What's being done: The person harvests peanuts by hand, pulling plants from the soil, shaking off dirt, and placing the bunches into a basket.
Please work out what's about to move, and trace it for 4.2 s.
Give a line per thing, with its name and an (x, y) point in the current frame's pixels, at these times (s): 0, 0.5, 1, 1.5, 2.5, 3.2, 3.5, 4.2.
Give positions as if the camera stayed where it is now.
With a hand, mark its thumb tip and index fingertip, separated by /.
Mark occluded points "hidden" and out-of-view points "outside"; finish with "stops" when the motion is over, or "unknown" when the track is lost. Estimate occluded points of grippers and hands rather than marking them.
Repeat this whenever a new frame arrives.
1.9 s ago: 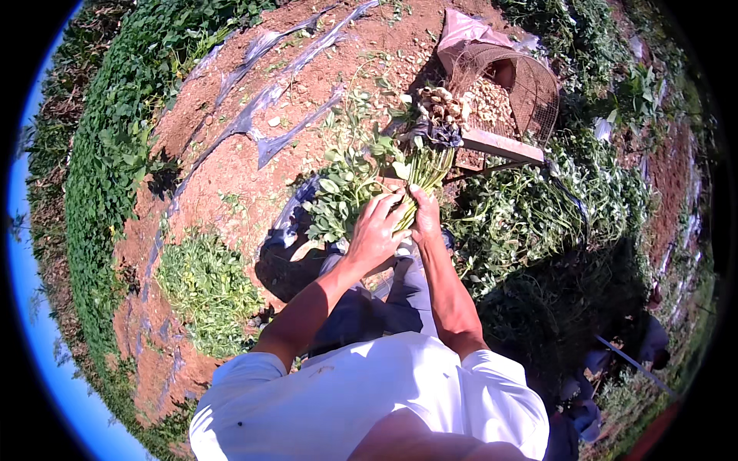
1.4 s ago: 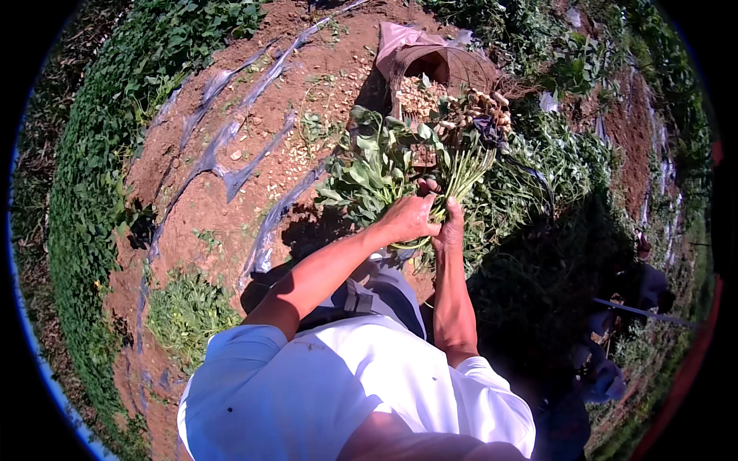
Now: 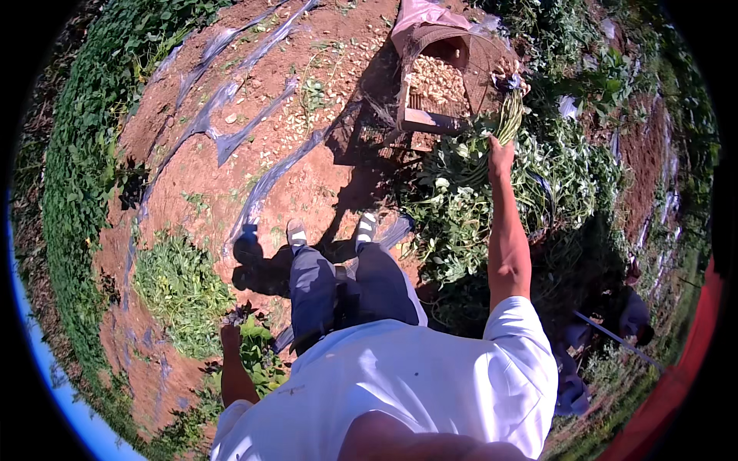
bunch of peanut plants with black plastic scrap: (505, 127) (579, 135) (495, 130) (462, 139) (421, 151) (346, 11) (430, 140) (432, 161)
left hand: (241, 323)/(239, 325) (271, 298)/(267, 295) (276, 325)/(272, 322) (276, 310)/(272, 305) (441, 177)/(446, 168) (301, 212)/(282, 189) (271, 260)/(264, 245) (273, 271)/(269, 262)
right hand: (493, 139)/(496, 139) (533, 130)/(536, 139) (486, 145)/(495, 143) (471, 161)/(476, 154) (422, 201)/(438, 176) (385, 101)/(388, 52) (437, 157)/(436, 153) (436, 175)/(431, 174)

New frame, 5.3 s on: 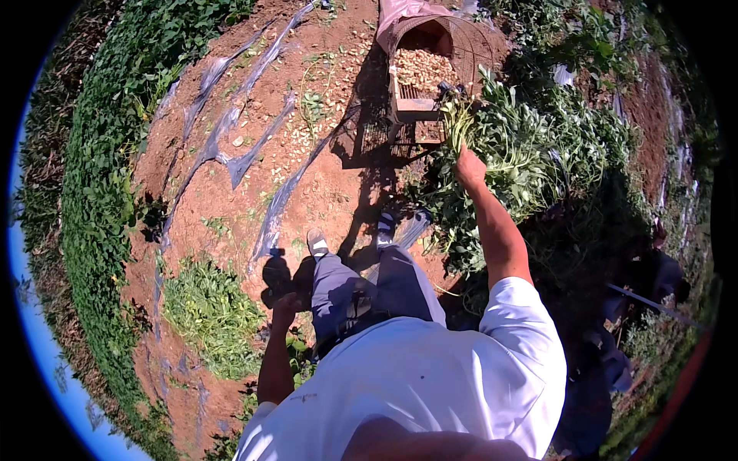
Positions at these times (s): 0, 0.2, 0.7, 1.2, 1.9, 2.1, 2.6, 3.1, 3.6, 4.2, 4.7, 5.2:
bunch of peanut plants with black plastic scrap: (464, 127) (484, 129) (496, 136) (470, 134) (351, 145) (346, 150) (330, 161) (310, 181) (262, 187) (239, 203) (235, 209) (211, 220)
left hand: (299, 301)/(295, 292) (304, 281)/(298, 273) (399, 135)/(400, 123) (404, 106)/(385, 98) (338, 138)/(337, 133) (338, 144)/(334, 131) (332, 163)/(323, 141) (299, 165)/(281, 166) (220, 196)/(221, 182) (201, 206)/(202, 194) (195, 212)/(197, 200) (181, 222)/(184, 209)
right hand: (465, 162)/(469, 142) (476, 157)/(483, 143) (488, 182)/(489, 164) (461, 191)/(463, 168) (408, 153)/(409, 138) (369, 134)/(367, 103) (342, 132)/(348, 109) (439, 77)/(434, 89) (413, 95)/(407, 110) (398, 131)/(391, 133) (457, 139)/(456, 135) (229, 194)/(220, 173)

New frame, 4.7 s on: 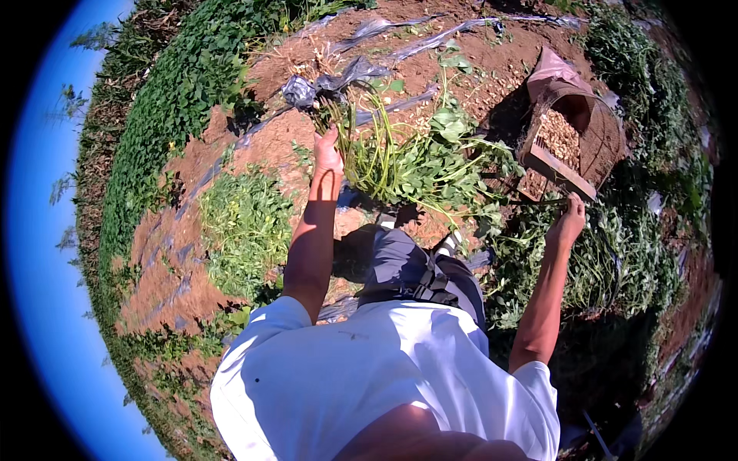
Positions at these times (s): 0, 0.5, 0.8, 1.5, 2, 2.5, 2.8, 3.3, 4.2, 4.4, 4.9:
bunch of peanut plants with black plastic scrap: (367, 144) (343, 139) (363, 141) (373, 162) (378, 152) (405, 159) (426, 164) (386, 132) (400, 132) (400, 126) (295, 168)
left hand: (331, 124)/(335, 116) (313, 124)/(321, 115) (335, 132)/(341, 122) (338, 135)/(341, 128) (349, 134)/(358, 127) (382, 153)/(392, 139) (422, 147)/(427, 130) (398, 151)/(395, 151) (407, 153)/(404, 153) (398, 155)/(393, 155) (235, 216)/(230, 203)
right hand: (568, 197)/(569, 193) (387, 126)/(387, 105) (400, 109)/(395, 114) (494, 120)/(486, 123) (389, 159)/(394, 153) (437, 149)/(440, 147) (464, 151)/(461, 138) (489, 142)/(488, 151) (444, 162)/(454, 156) (432, 166)/(435, 145) (534, 204)/(534, 203)

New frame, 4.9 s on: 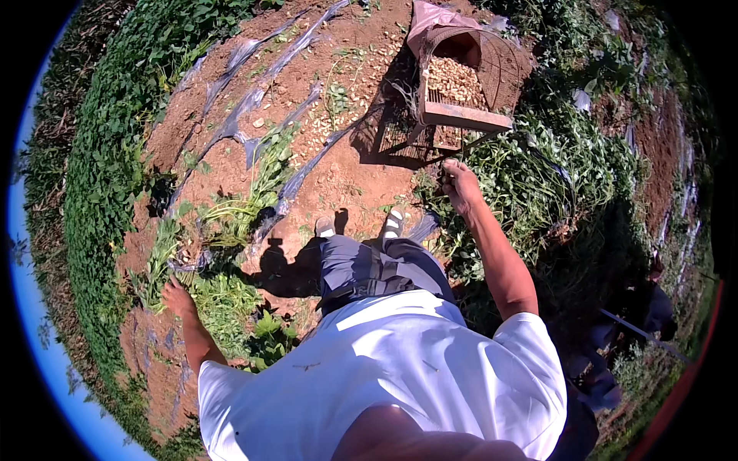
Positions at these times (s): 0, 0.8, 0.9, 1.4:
bunch of peanut plants with black plastic scrap: (213, 225) (198, 266) stops
left hand: (182, 295)/(173, 285) (301, 304)/(294, 300) (301, 296)/(293, 291) (296, 285)/(289, 276)
right hand: (444, 164)/(444, 164) (494, 149)/(489, 143) (486, 172)/(482, 170) (468, 243)/(467, 241)

